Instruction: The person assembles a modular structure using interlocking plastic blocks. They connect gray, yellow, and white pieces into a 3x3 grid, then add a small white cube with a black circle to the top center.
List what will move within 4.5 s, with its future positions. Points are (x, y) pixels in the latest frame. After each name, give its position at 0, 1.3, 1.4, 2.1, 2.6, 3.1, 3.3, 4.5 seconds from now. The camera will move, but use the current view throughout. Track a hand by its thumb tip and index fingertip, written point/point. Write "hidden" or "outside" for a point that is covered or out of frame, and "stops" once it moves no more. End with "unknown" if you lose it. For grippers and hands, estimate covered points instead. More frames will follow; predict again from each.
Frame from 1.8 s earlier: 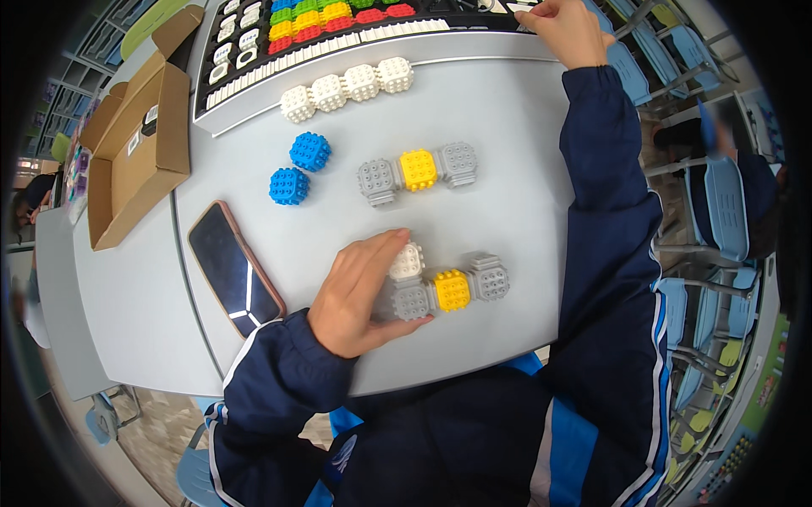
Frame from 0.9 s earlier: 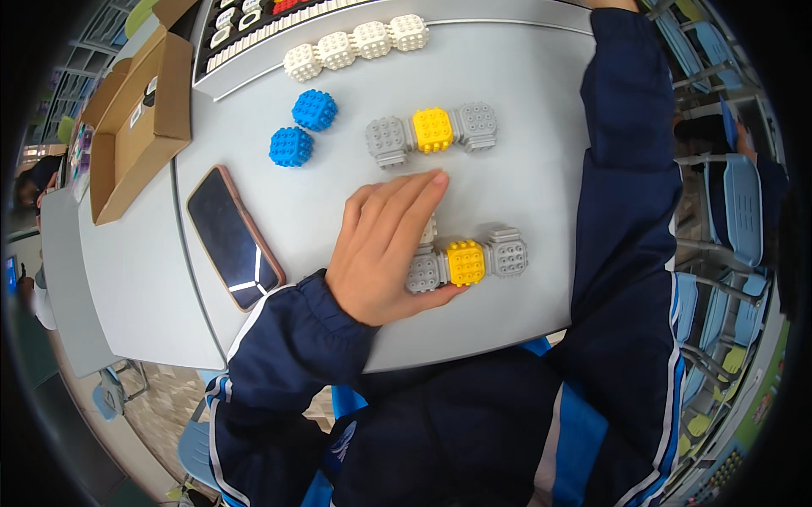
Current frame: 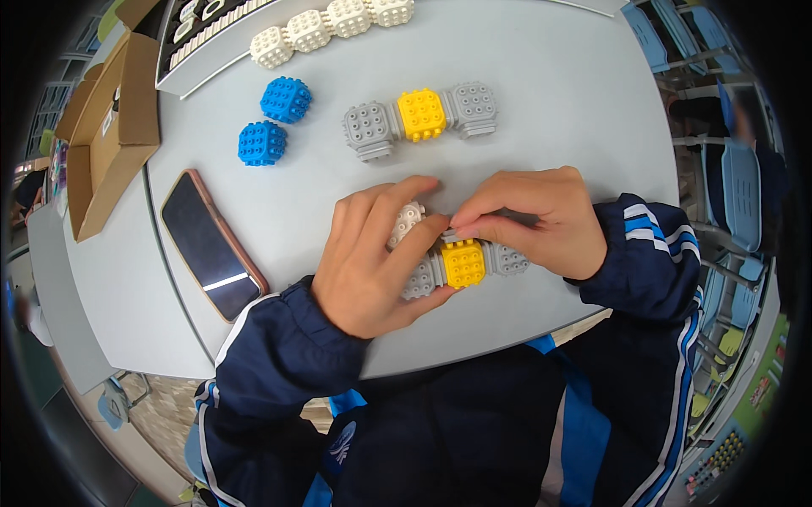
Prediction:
gray-yellow-gray block assembly with white cube: (462, 264) (455, 266) (454, 266) (454, 257) (455, 270) (454, 284) (454, 286) (458, 277)
white studded cube: (349, 16) (349, 16) (349, 16) (349, 16) (349, 16) (349, 16) (345, 21) (438, 226)
white studded cube: (391, 9) (391, 9) (391, 9) (391, 9) (391, 9) (392, 5) (381, 14) (485, 200)
small gray connector plate: (453, 234) (448, 237) (447, 238) (448, 228) (451, 244) (453, 258) (452, 261) (452, 253)
left hand: (433, 282)/(443, 223) (427, 283)/(432, 229) (428, 283)/(432, 230) (427, 275)/(435, 225) (426, 285)/(436, 237) (438, 302)/(451, 223) (440, 307)/(448, 225) (441, 289)/(430, 192)
right hand: (470, 233)/(461, 218) (469, 280)/(444, 224) (469, 280)/(444, 224) (468, 268)/(447, 218) (472, 282)/(452, 239) (393, 12)/outside (363, 24)/(336, 9) (466, 242)/(449, 229)

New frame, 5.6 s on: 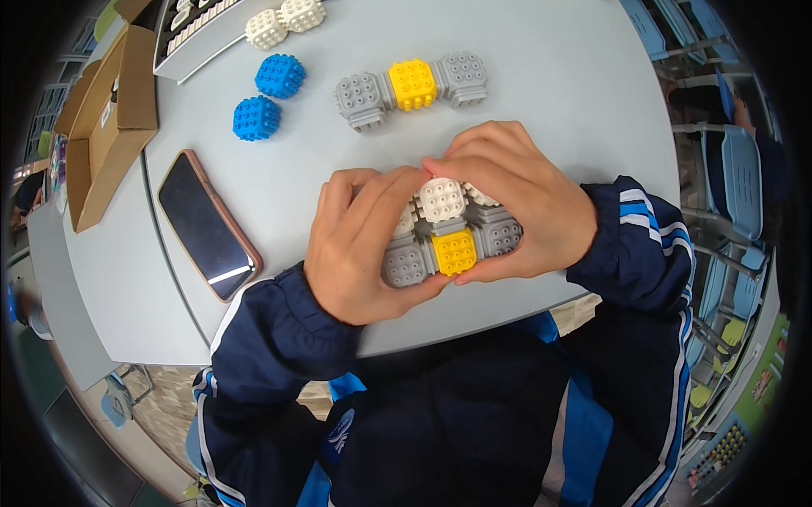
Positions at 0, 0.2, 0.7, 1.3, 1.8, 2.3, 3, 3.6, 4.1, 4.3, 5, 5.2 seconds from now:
gray-yellow-gray block assembly with white cube: (454, 251) (454, 252) (455, 255) (454, 258) (443, 245) (444, 248) (432, 240) (429, 246) (426, 249) (427, 254) (432, 239) (433, 240)
white studded cube: (440, 200) (442, 202) (443, 204) (443, 209) (432, 192) (434, 195) (418, 188) (416, 196) (416, 199) (418, 204) (417, 187) (423, 191)
white studded cube: (482, 193) (484, 194) (485, 197) (487, 201) (486, 177) (480, 183) (466, 173) (464, 180) (465, 189) (466, 194) (469, 172) (478, 179)
small gray connector plate: (448, 226) (449, 227) (450, 230) (449, 233) (437, 218) (439, 222) (426, 215) (421, 223) (420, 227) (421, 232) (426, 214) (429, 222)
left hand: (425, 266)/(428, 176) (425, 266)/(429, 177) (424, 268)/(431, 178) (423, 270)/(431, 182) (424, 259)/(420, 161) (425, 262)/(422, 163) (412, 254)/(406, 164) (433, 260)/(415, 158) (435, 262)/(419, 171) (433, 262)/(418, 175) (409, 272)/(376, 145) (398, 256)/(390, 176)
right hand: (470, 265)/(427, 167) (468, 267)/(429, 170) (470, 266)/(427, 171) (469, 268)/(431, 175) (484, 246)/(448, 140) (492, 194)/(475, 160) (473, 246)/(447, 145) (474, 244)/(443, 152) (473, 241)/(445, 162) (475, 243)/(446, 168) (483, 256)/(454, 140) (481, 247)/(459, 151)

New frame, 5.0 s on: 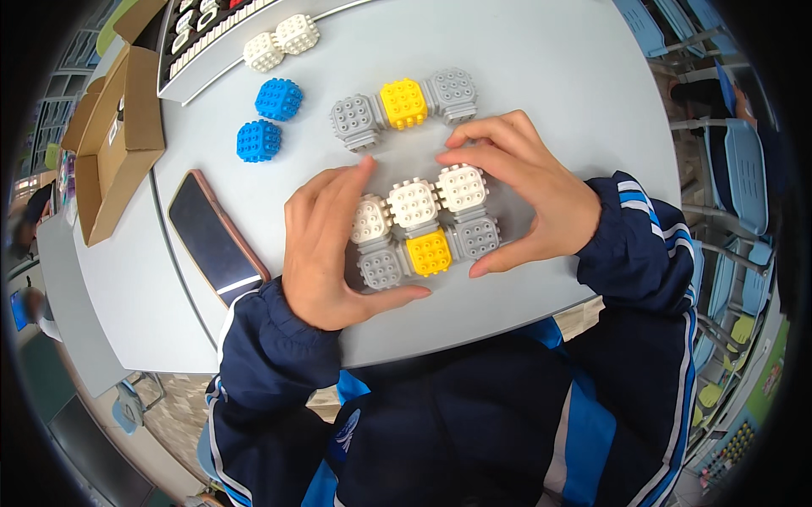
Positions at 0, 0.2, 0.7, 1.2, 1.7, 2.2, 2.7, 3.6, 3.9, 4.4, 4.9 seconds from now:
gray-yellow-gray block assembly with white cube: (428, 252) (428, 254) (427, 244) (427, 243) (427, 242) (426, 242) (430, 248) (442, 216) (443, 234) stops
white studded cube: (412, 203) (418, 206) (421, 190) (414, 192) (414, 191) (412, 191) (417, 198) (426, 165) (431, 183) stops
white studded cube: (462, 186) (470, 193) (475, 182) (464, 180) (462, 174) (462, 174) (463, 192) (478, 156) (481, 174) stops
small gray connector plate: (421, 228) (424, 236) (426, 224) (422, 217) (420, 217) (420, 217) (424, 223) (434, 191) (438, 210) stops
left hand: (408, 284)/(370, 164) (397, 268)/(384, 194) (409, 269)/(362, 171) (413, 273)/(356, 172) (396, 265)/(383, 201) (398, 265)/(379, 179) (410, 261)/(407, 175) (405, 248)/(352, 115) (423, 293)/(357, 128) (403, 242)/(370, 138) (374, 207)/(360, 134)
right hand: (479, 267)/(446, 155) (476, 258)/(449, 167) (476, 248)/(454, 157) (477, 253)/(441, 148) (472, 269)/(445, 193) (474, 277)/(436, 177) (452, 258)/(420, 169) (487, 224)/(452, 147) (508, 188)/(497, 92) outside outside

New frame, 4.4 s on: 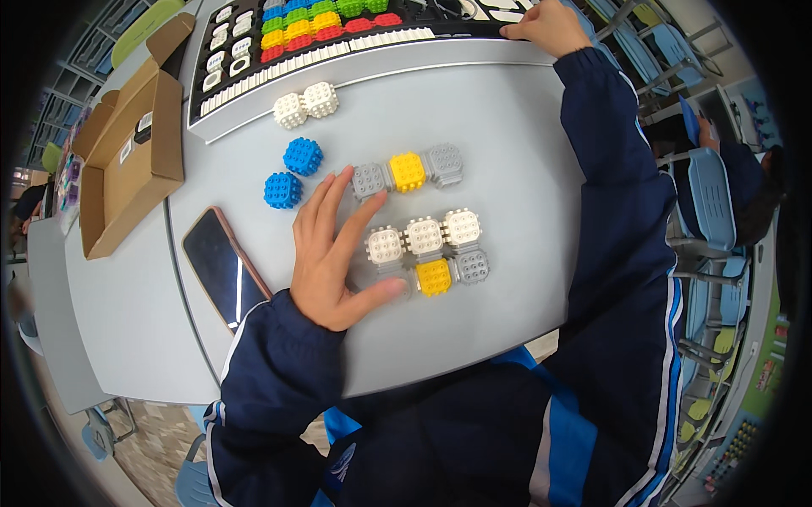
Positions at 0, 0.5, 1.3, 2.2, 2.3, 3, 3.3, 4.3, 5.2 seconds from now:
gray-yellow-gray block assembly with white cube: (434, 276) (434, 276) (434, 276) (434, 276) (434, 276) (434, 276) (434, 276) (442, 300) (440, 296)
gray-yellow-gray block row: (406, 171) (406, 171) (400, 160) (399, 158) (403, 160) (414, 159) (425, 176) (424, 219) (419, 215)
white studded cube: (424, 236) (424, 236) (424, 236) (424, 236) (424, 236) (424, 236) (424, 236) (434, 267) (429, 261)
white studded cube: (462, 227) (462, 227) (462, 227) (462, 227) (462, 227) (462, 227) (462, 227) (474, 257) (468, 251)
small gray connector plate: (429, 257) (429, 257) (429, 257) (429, 257) (429, 257) (429, 257) (429, 257) (439, 285) (436, 279)
small gray connector plate: hidden hidden (413, 185) (410, 177) (412, 179) (419, 177) (427, 197) (430, 242) (425, 238)
left hand: (403, 284)/(380, 197) (384, 253)/(372, 193) (393, 205)/(373, 141) (404, 188)/(390, 142) (405, 190)/(394, 144) (414, 193)/(407, 142) (416, 209)/(394, 132) (413, 321)/(405, 197) (407, 313)/(410, 206)
right hand: (513, 34)/(533, 30) (518, 25)/(529, 8) (432, 191)/(422, 177) (423, 183)/(398, 136) (422, 187)/(398, 136) (433, 181)/(416, 139) (471, 232)/(442, 156) (481, 292)/(446, 203) (479, 289)/(438, 197)

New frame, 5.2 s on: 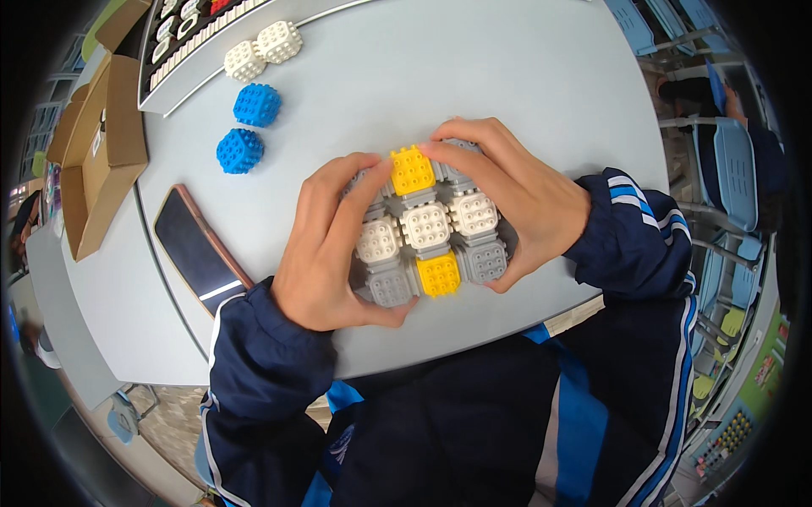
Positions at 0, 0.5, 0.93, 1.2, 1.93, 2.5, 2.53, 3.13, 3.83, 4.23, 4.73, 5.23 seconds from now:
gray-yellow-gray block assembly with white cube: (438, 273) (435, 272) (434, 271) (436, 273) (440, 275) (446, 294) (445, 295) (431, 287) (432, 270) (434, 269) (433, 270) (429, 278)
gray-yellow-gray block row: (411, 170) (411, 172) (417, 172) (421, 175) (403, 182) (415, 200) (415, 201) (405, 189) (387, 175) (389, 174) (390, 173) (389, 180)
white studded cube: (425, 226) (421, 225) (419, 225) (423, 227) (425, 229) (433, 249) (432, 249) (418, 241) (411, 221) (412, 221) (412, 223) (409, 232)
white studded cube: (473, 213) (468, 210) (468, 209) (472, 212) (460, 226) (465, 245) (469, 244) (468, 231) (462, 205) (461, 203) (461, 205) (457, 216)
small gray connector plate: (433, 251) (429, 250) (428, 250) (431, 252) (434, 254) (440, 274) (440, 275) (426, 267) (423, 248) (424, 247) (424, 248) (419, 258)
small gray connector plate: (419, 199) (417, 200) (419, 199) (423, 201) (415, 208) (425, 227) (425, 228) (413, 218) (400, 201) (399, 200) (401, 199) (399, 207)
left hand: (401, 288)/(395, 163) (411, 285)/(398, 146) (424, 274)/(416, 151) (419, 279)/(422, 153) (408, 298)/(349, 159) (401, 311)/(361, 184) (401, 311)/(359, 183) (406, 295)/(358, 175) (416, 276)/(343, 157) (415, 273)/(341, 160) (416, 276)/(340, 160) (415, 281)/(335, 161)
right hand: (487, 255)/(434, 148) (485, 255)/(432, 126) (480, 239)/(432, 130) (480, 236)/(437, 145) (460, 263)/(402, 150) (470, 288)/(416, 166) (469, 286)/(423, 159) (471, 275)/(438, 153) (583, 277)/(612, 134) (589, 280)/(620, 174) (599, 278)/(624, 205) (626, 264)/(643, 210)

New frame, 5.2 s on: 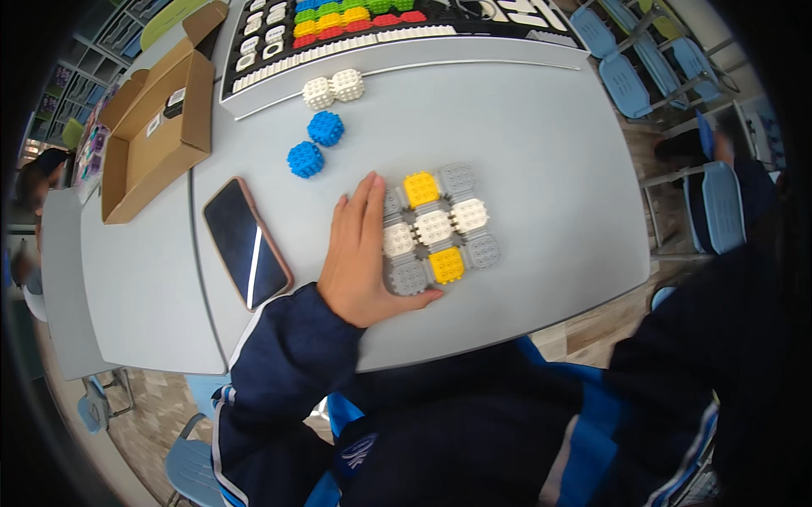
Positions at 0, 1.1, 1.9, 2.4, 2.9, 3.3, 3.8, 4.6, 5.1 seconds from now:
white square connector plate: hidden hidden hidden hidden (412, 141) (412, 141) (412, 141) (452, 246) (446, 244)
white square connector plate: hidden hidden hidden (444, 72) (409, 168) (409, 168) (405, 168) (407, 264) (407, 260)
left hand: (431, 289)/(387, 175) (432, 287)/(394, 176) (431, 285)/(393, 174) (431, 288)/(389, 176) (431, 317)/(388, 176) (363, 163)/(383, 162) (411, 174)/(388, 156) (406, 274)/(408, 239) (405, 274)/(409, 240)
right hand: (597, 250)/(607, 212) (449, 29)/(475, 29) (440, 26)/(461, 22) (456, 43)/(481, 34) (459, 137)/(448, 122) (488, 116)/(480, 124) (458, 127)/(446, 106) (469, 254)/(465, 225) (463, 258)/(453, 231)

